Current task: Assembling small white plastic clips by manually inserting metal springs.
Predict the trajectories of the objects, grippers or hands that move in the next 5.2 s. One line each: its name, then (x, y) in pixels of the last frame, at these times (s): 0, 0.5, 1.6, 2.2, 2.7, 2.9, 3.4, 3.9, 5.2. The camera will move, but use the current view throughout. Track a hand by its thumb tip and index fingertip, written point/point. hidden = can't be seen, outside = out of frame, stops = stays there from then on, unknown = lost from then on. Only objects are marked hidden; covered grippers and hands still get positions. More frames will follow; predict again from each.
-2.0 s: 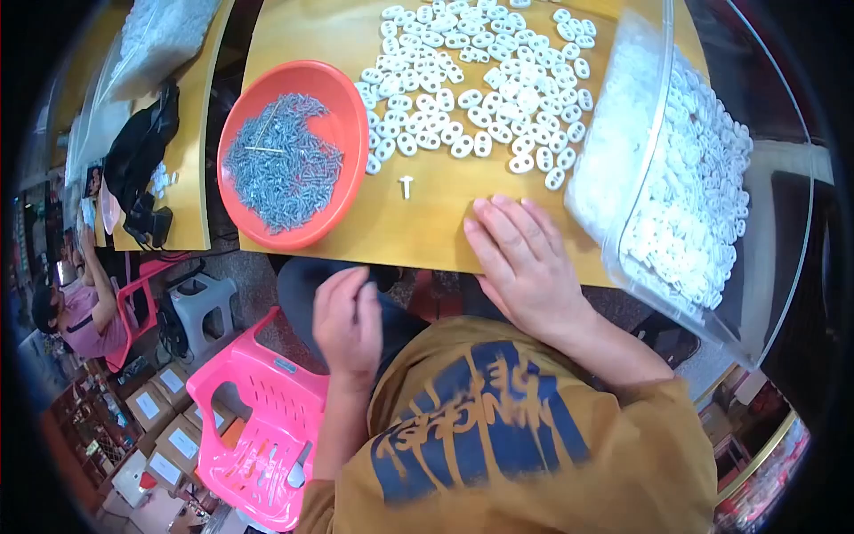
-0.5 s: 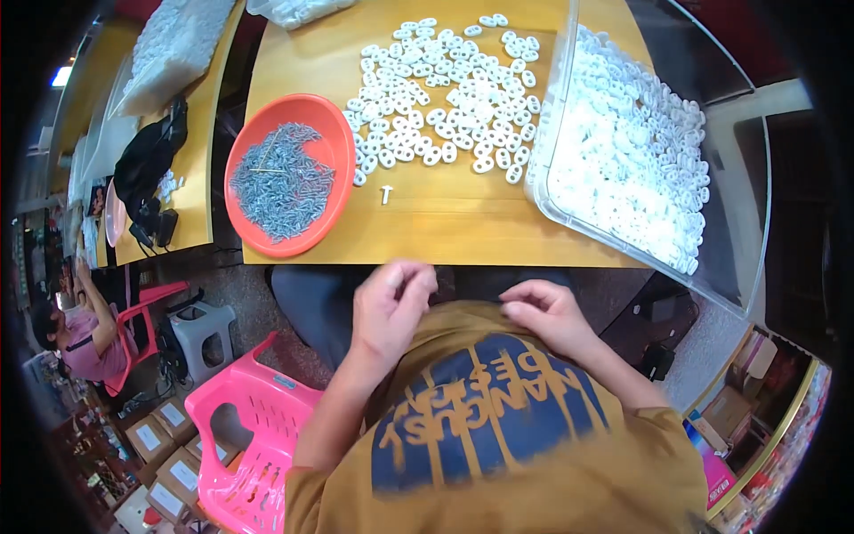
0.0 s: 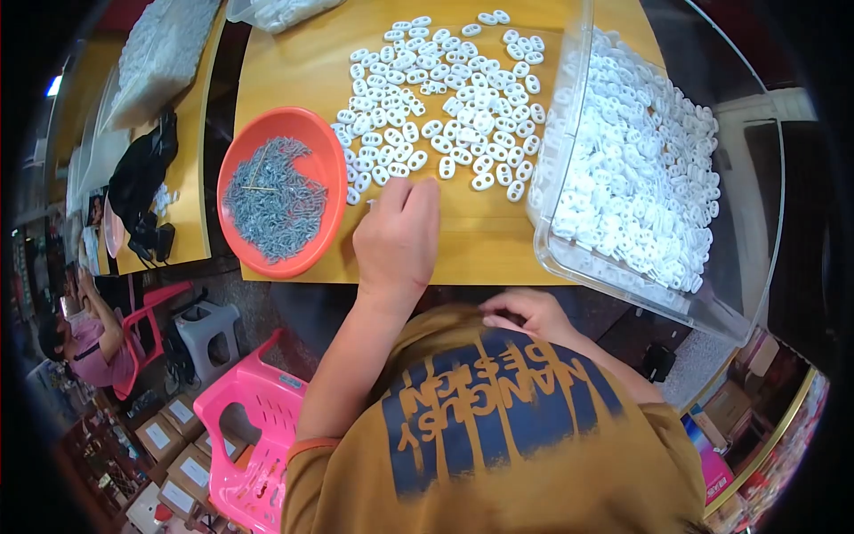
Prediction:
white oval plastic clip housing: (430, 201) (431, 228) (458, 208) (458, 208) (458, 208) (458, 208) (458, 208) hidden hidden
white two-hole plastic clip insert: hidden hidden hidden hidden hidden hidden (384, 271) (352, 308) (265, 261)
left hand: (428, 197)/(428, 181) (430, 244)/(420, 220) (409, 157)/(414, 132) (417, 121)/(415, 105) (419, 117)/(413, 101) (415, 112)/(411, 103) (381, 278)/(375, 263) (351, 314)/(343, 300) (258, 269)/(256, 246)
right hand: (488, 318)/(486, 308) (455, 264)/(449, 241) (453, 246)/(446, 224) (446, 249)/(443, 225) (446, 247)/(441, 224) (447, 248)/(441, 228) (446, 235)/(433, 221) (326, 185)/(329, 179) (280, 268)/(268, 241)

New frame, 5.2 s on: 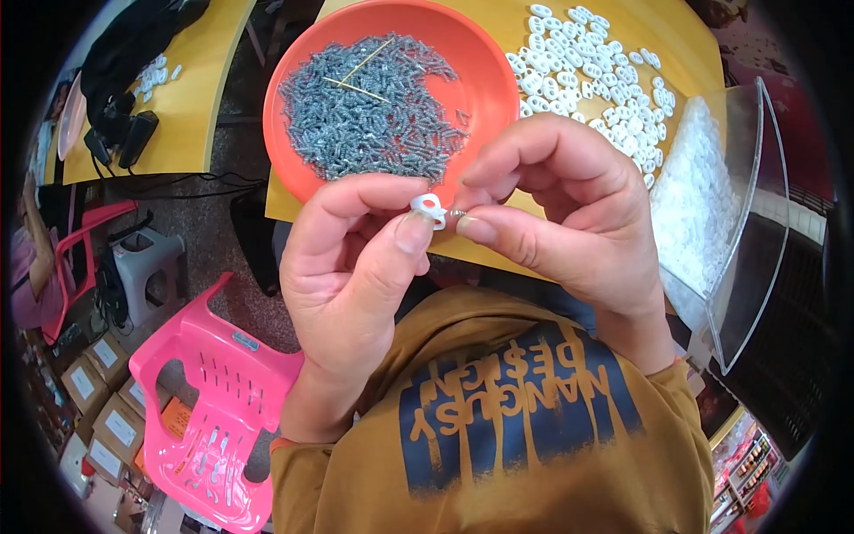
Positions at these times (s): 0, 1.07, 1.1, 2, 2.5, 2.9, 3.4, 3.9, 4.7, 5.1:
white two-hole plastic clip insert: (428, 211) (437, 233) (434, 232) (437, 242) (444, 245) (446, 244) (451, 255) (455, 263) (451, 266) (444, 267)
small metal coil spring: (455, 215) hidden hidden (452, 244) (456, 247) (458, 250) (465, 257) hidden hidden (459, 264)
left hand: (410, 222)/(405, 178) (430, 251)/(432, 223) (428, 250)/(429, 221) (425, 259)/(423, 227) (440, 262)/(430, 233) (430, 259)/(427, 224) (441, 270)/(432, 237) (439, 278)/(444, 241) (437, 278)/(446, 253) (432, 270)/(432, 248)
right hand: (475, 235)/(479, 186) (472, 245)/(465, 221) (473, 244)/(466, 219) (472, 249)/(464, 221) (470, 240)/(468, 239) (468, 254)/(471, 236) (481, 265)/(476, 248) (481, 270)/(485, 261) (473, 273)/(476, 270) (493, 266)/(502, 242)

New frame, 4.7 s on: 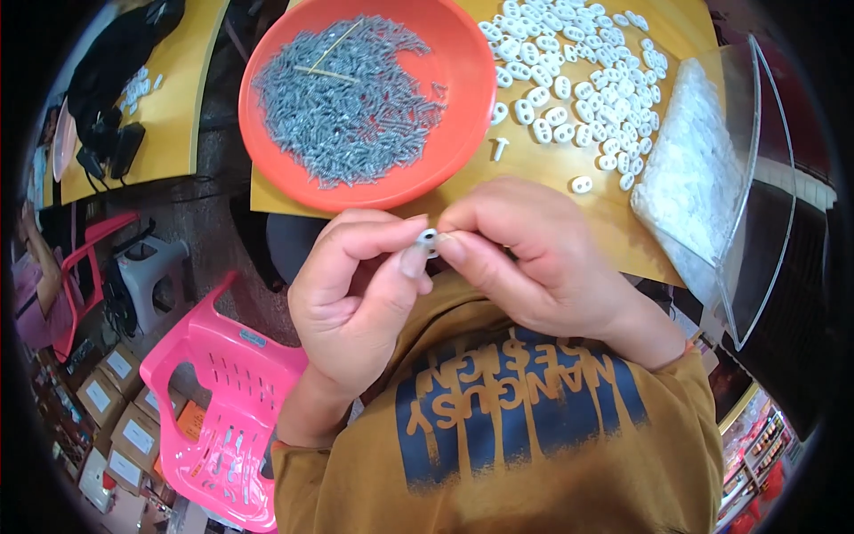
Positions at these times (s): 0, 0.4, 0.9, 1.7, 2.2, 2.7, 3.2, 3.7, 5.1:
white oval plastic clip housing: (580, 184) (580, 184) hidden hidden (556, 209) (560, 220) (558, 208) (549, 218) (568, 287)
white two-hole plastic clip insert: (427, 243) (423, 246) (446, 237) (479, 251) (496, 251) (493, 251) (501, 253) (499, 266) (511, 295)
small metal coil spring: hidden (440, 241) (462, 233) (496, 250) (517, 245) (515, 248) (519, 249) (519, 260) (530, 291)
left hand: (415, 257)/(419, 229) (411, 250)/(410, 226) (432, 243)/(434, 220) (462, 257)/(465, 220) (481, 273)/(488, 224) (499, 269)/(494, 230) (501, 264)/(496, 239) (500, 276)/(490, 256) (511, 302)/(508, 288)
right hand: (450, 249)/(454, 245) (475, 240)/(483, 214) (575, 167)/(580, 151) (550, 156)/(545, 134) (582, 200)/(543, 179) (576, 213)/(539, 197) (586, 196)/(544, 187) (578, 202)/(539, 205) (589, 273)/(534, 267)

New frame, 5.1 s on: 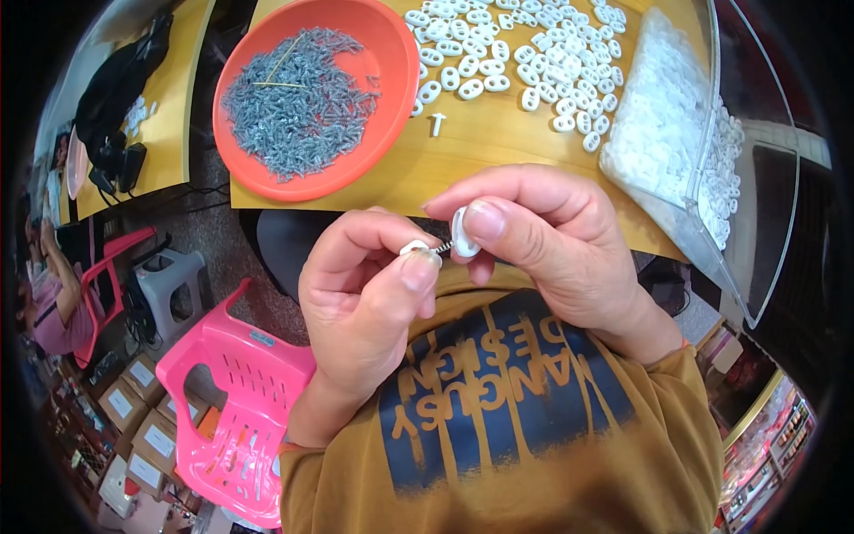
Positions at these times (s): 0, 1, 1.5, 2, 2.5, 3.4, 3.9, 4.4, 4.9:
white oval plastic clip housing: (463, 232) (449, 231) (458, 235) (462, 239) (466, 248) (469, 263) (473, 263) (480, 292) (483, 308)
white two-hole plastic clip insert: (420, 252) (432, 243) (440, 249) (454, 256) (457, 268) (459, 281) (463, 281) (480, 311) (483, 321)
left hand: (422, 260)/(417, 245) (431, 256)/(433, 238) (423, 254)/(428, 232) (440, 264)/(437, 238) (444, 273)/(428, 251) (445, 289)/(430, 233) (450, 288)/(435, 224) (465, 328)/(459, 258) (471, 330)/(467, 289)
right hand: (485, 215)/(431, 217) (460, 245)/(437, 218) (475, 249)/(456, 209) (484, 256)/(453, 222) (493, 259)/(458, 228) (486, 282)/(464, 240) (490, 292)/(469, 235) (498, 330)/(460, 258) (511, 346)/(460, 283)

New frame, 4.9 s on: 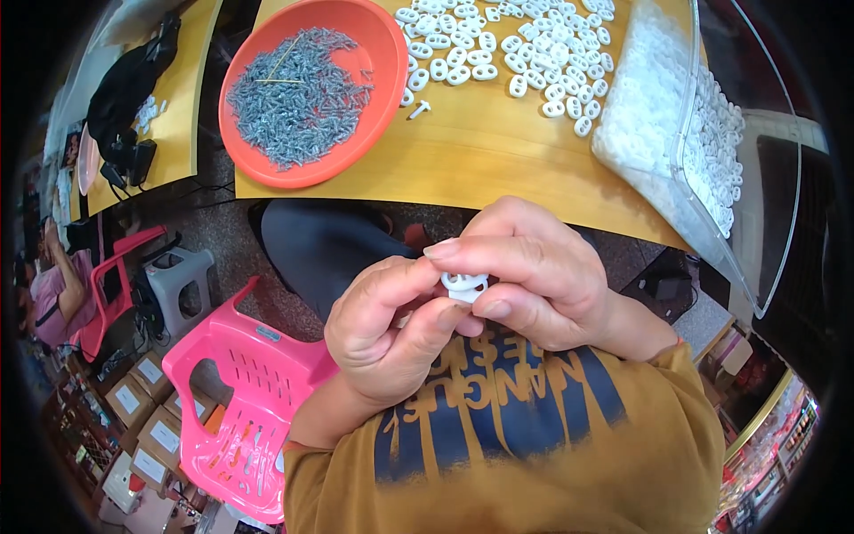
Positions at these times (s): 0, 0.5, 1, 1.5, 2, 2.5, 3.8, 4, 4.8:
white oval plastic clip housing: (464, 280) (458, 295) (471, 287) (475, 283) (475, 258) (410, 142) hidden hidden (508, 99)
white two-hole plastic clip insert: (464, 294) (458, 310) (470, 303) (475, 294) (473, 271) hidden hidden hidden hidden
left hand: (457, 308)/(450, 263) (450, 322)/(433, 272) (465, 322)/(447, 270) (469, 312)/(456, 268) (461, 289)/(453, 242) (391, 142)/(394, 119) (492, 119)/(501, 87) (505, 114)/(514, 81) (494, 12)/(491, 9)
right hand: (490, 316)/(437, 252) (487, 331)/(425, 266) (500, 324)/(446, 267) (501, 309)/(453, 264) (487, 272)/(458, 226) (482, 209)/(472, 170) (504, 217)/(516, 212) (495, 208)/(512, 205) (490, 209)/(506, 204)

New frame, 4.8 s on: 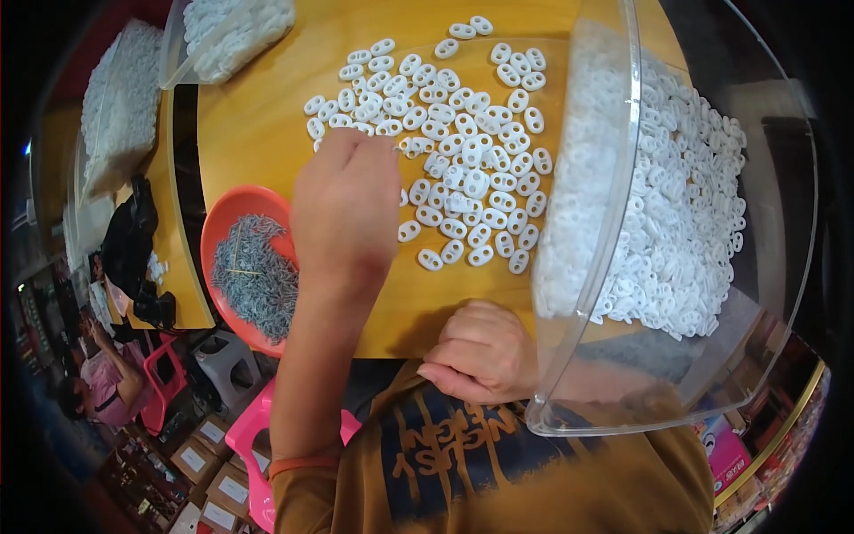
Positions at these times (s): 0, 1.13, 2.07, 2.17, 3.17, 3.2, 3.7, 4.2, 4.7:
white two-hole plastic clip insert: hidden (396, 408) (371, 388) (369, 386) (321, 388) (316, 387) (342, 412) (350, 422) (359, 432)
small metal coil spring: hidden hidden hidden hidden (274, 352) (276, 365) (316, 435) (332, 445) (349, 455)
left hand: (389, 160)/(387, 154) (390, 415)/(381, 407) (364, 394)/(368, 380) (363, 393)/(365, 378) (308, 402)/(304, 383) (304, 403)/(298, 384) (329, 427)/(316, 422) (345, 433)/(332, 429) (345, 451)/(332, 428)
right hand: (431, 367)/(443, 363) (400, 413)/(389, 399) (312, 248)/(314, 239) (312, 243)/(317, 237) (278, 356)/(270, 342) (280, 369)/(270, 351) (320, 440)/(312, 417) (339, 443)/(344, 438) (354, 455)/(354, 448)

